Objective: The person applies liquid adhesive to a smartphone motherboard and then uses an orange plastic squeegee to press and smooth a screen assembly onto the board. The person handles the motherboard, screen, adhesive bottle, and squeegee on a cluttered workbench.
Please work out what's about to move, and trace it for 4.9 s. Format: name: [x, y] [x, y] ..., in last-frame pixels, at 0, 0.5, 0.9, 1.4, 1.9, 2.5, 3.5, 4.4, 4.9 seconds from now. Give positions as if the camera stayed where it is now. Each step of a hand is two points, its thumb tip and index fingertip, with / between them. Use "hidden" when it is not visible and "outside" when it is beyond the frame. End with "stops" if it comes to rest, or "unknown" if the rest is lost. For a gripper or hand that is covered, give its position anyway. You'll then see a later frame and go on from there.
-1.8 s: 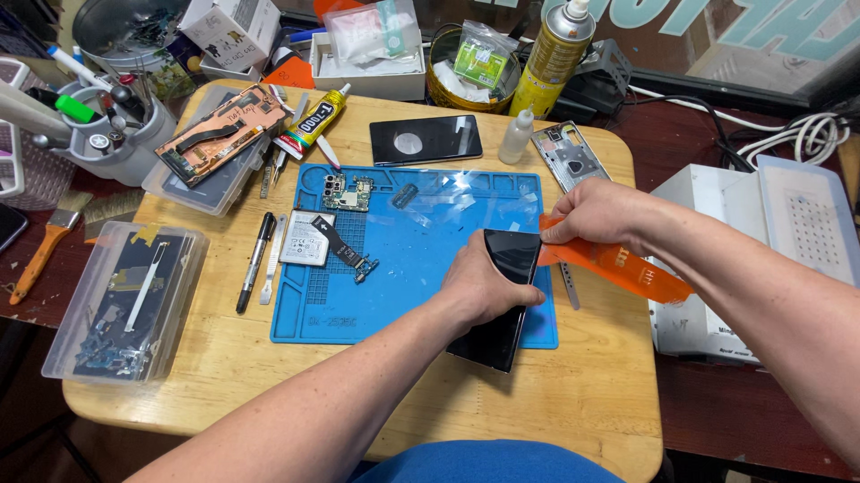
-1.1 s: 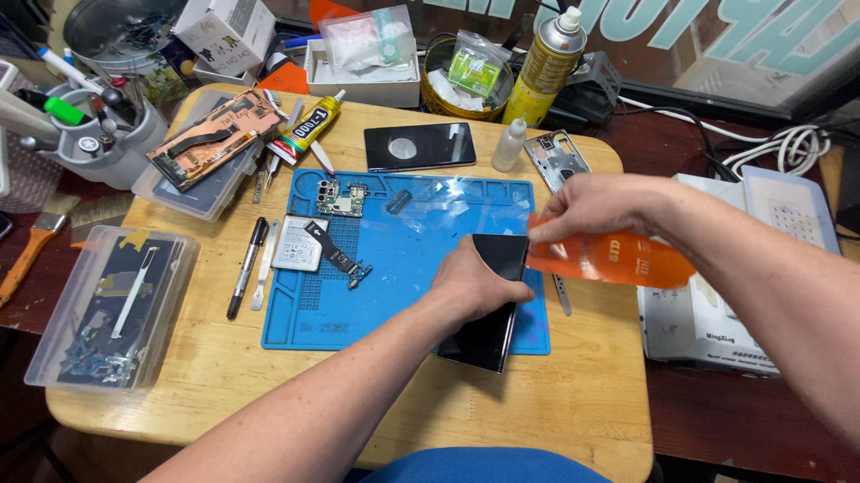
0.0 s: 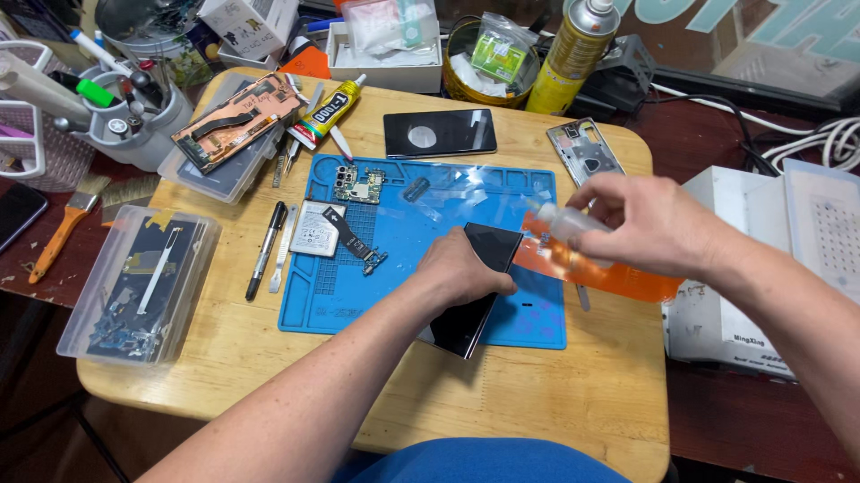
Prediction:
orange plastic sheet: [598, 266] [590, 266] [590, 267] [592, 255] [603, 248] [606, 254] [591, 284] [582, 280] [590, 272]
small translucent dropper bottle: [571, 225] [573, 259] [574, 264] [594, 233] [567, 116] [530, 126] stops
left hand: [513, 293]/[462, 252] [509, 292]/[469, 261] [506, 293]/[470, 261] [505, 288]/[483, 264] [508, 286]/[471, 250] [512, 289]/[466, 244] stops
right hand: [571, 242]/[580, 211] [555, 264]/[572, 247] [569, 270]/[570, 245] [589, 227]/[581, 204] [561, 134]/[573, 115] [547, 146]/[554, 146] [533, 246]/[531, 254] [523, 241]/[528, 247] [523, 243]/[530, 243]

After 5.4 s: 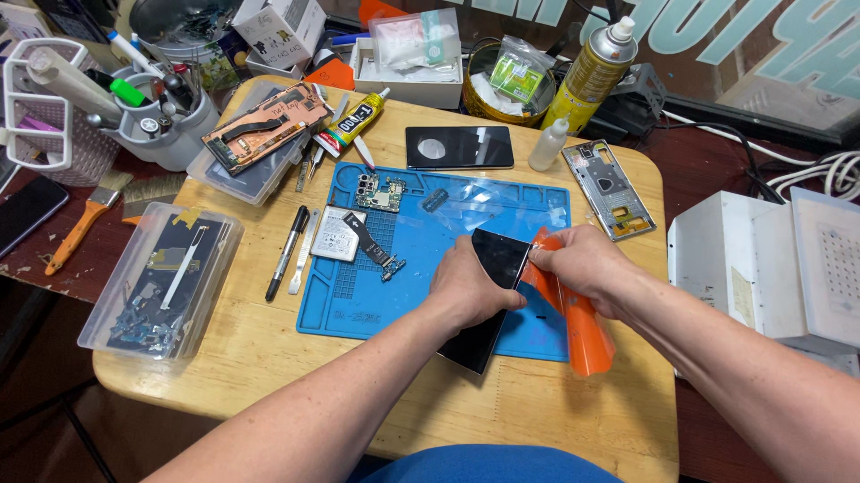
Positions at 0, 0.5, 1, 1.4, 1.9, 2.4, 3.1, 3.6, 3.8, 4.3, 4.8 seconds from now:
orange plastic sheet: [575, 303] [602, 290] [577, 295] [549, 298] [572, 290] [578, 294] [555, 298] [566, 293] [561, 299] [588, 296] [553, 302]
right hand: [532, 250]/[528, 261] [539, 242]/[545, 254] [538, 244]/[536, 252] [536, 233]/[529, 244] [535, 233]/[539, 241] [532, 239]/[532, 247] [531, 235]/[530, 244] [529, 233]/[534, 244] [526, 234]/[529, 247] [539, 251]/[536, 249] [537, 241]/[535, 245]

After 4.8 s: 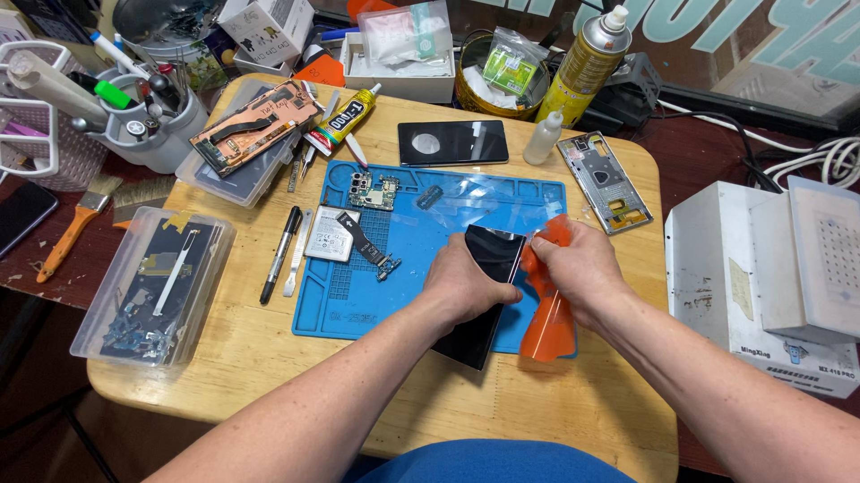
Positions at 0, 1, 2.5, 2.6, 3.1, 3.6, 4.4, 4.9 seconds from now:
black smartphone screen and frame assembly: [480, 298] [477, 298] [472, 296] [477, 296] [476, 294] [476, 294] [471, 283] [520, 253]
orange plastic sheet: [548, 298] [560, 288] [667, 310] stops
small clear plastic film: hidden hidden hidden [542, 197] [534, 208] [542, 205] [535, 245] [539, 192]
left hand: [520, 302]/[465, 250] [518, 303]/[466, 249] [517, 302]/[453, 222] [520, 302]/[455, 221] [520, 297]/[451, 222] [520, 295]/[453, 222] [518, 276]/[444, 203] [561, 260]/[496, 171]
right hand: [530, 237]/[528, 242] [523, 225]/[529, 225] [580, 207]/[588, 206] [557, 202]/[563, 179] [542, 213]/[566, 199] [565, 202]/[565, 200] [560, 225]/[555, 217] [545, 204]/[547, 203]

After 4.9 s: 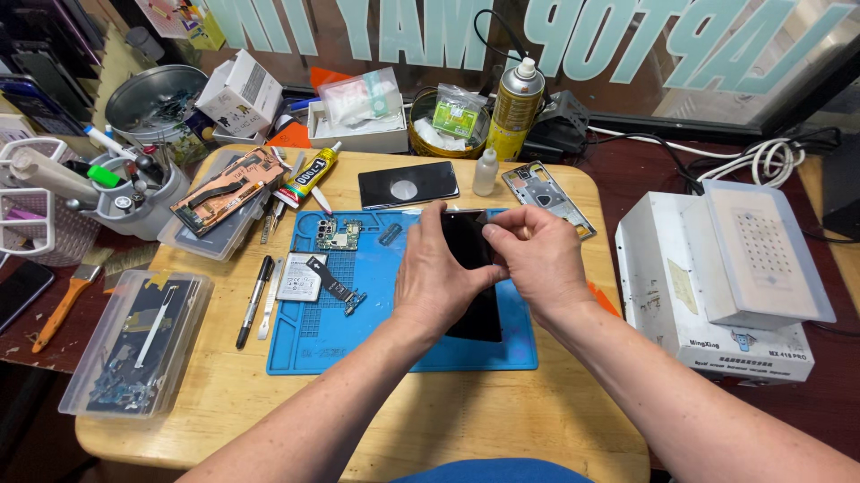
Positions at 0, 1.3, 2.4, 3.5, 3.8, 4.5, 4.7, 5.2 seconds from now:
black smartphone screen and frame assembly: [470, 275] [449, 274] [448, 275] [453, 275] [452, 275] [469, 278] [473, 276] [479, 279]
small clear plastic film: [481, 220] [448, 218] [450, 218] [452, 217] [453, 218] [468, 221] [487, 220] [490, 222]
left hand: [507, 277]/[441, 205] [418, 217]/[432, 223] [421, 216]/[434, 223] [425, 217]/[437, 225] [426, 216]/[439, 224] [460, 222]/[467, 226] [466, 226]/[476, 222] [476, 228]/[486, 222]
right hand: [488, 230]/[490, 229] [456, 223]/[456, 223] [458, 223]/[461, 223] [461, 228]/[461, 229] [460, 228]/[463, 229] [486, 232]/[484, 220] [501, 226]/[497, 222] [504, 228]/[503, 218]

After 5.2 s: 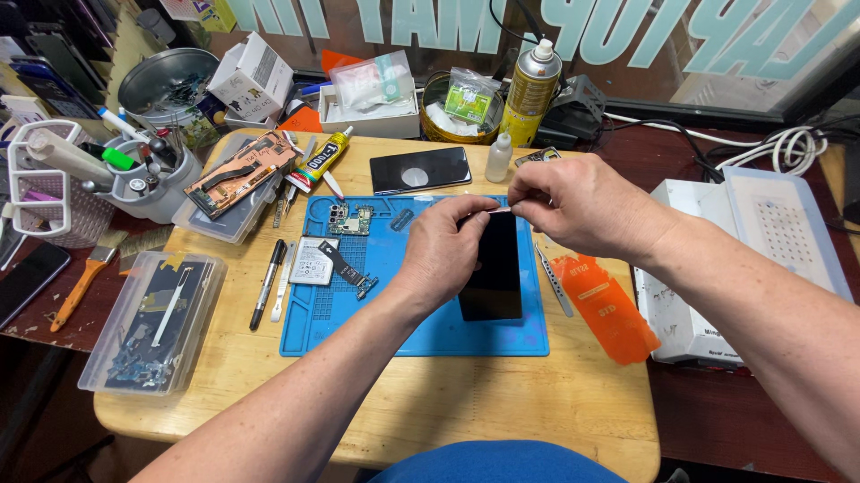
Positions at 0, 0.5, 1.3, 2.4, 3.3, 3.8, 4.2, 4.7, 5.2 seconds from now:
black smartphone screen and frame assembly: [490, 264] [491, 264] [490, 266] [483, 241] [454, 290] stops
small clear plastic film: [503, 207] [507, 205] [512, 207] hidden hidden hidden [511, 277] hidden hidden
left hand: [489, 213]/[498, 207] [485, 212]/[494, 209] [492, 212]/[499, 208] [499, 281]/[476, 234] [502, 291]/[501, 285] [501, 290]/[508, 289] [502, 299]/[507, 298] [516, 290]/[514, 289] [511, 292]/[510, 288]
right hand: [517, 213]/[516, 203] [518, 213]/[517, 213] [527, 221]/[528, 215] [516, 240]/[517, 226] [531, 282]/[531, 278] [532, 292]/[530, 287] stops

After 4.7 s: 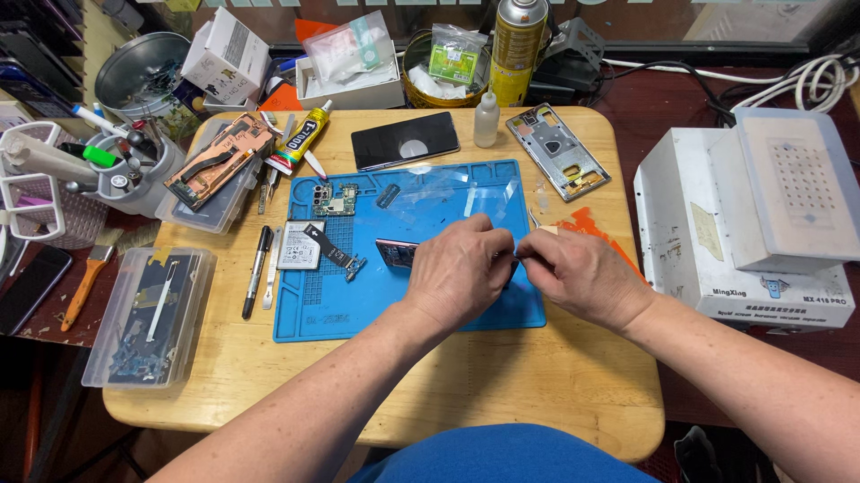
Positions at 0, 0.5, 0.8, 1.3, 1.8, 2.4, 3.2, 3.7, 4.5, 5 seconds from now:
small translucent dropper bottle: [486, 122] [486, 122] [486, 122] [486, 122] [486, 122] [479, 112] [588, 266] [582, 263] [581, 262] [528, 123]
right hand: [527, 263]/[528, 258] [527, 262]/[522, 257] [528, 263]/[528, 258] [525, 278]/[528, 274] [564, 262]/[517, 213] [476, 116]/[490, 102] [566, 276]/[570, 251] [564, 273]/[566, 250] [564, 267]/[564, 250] [528, 134]/[537, 105]

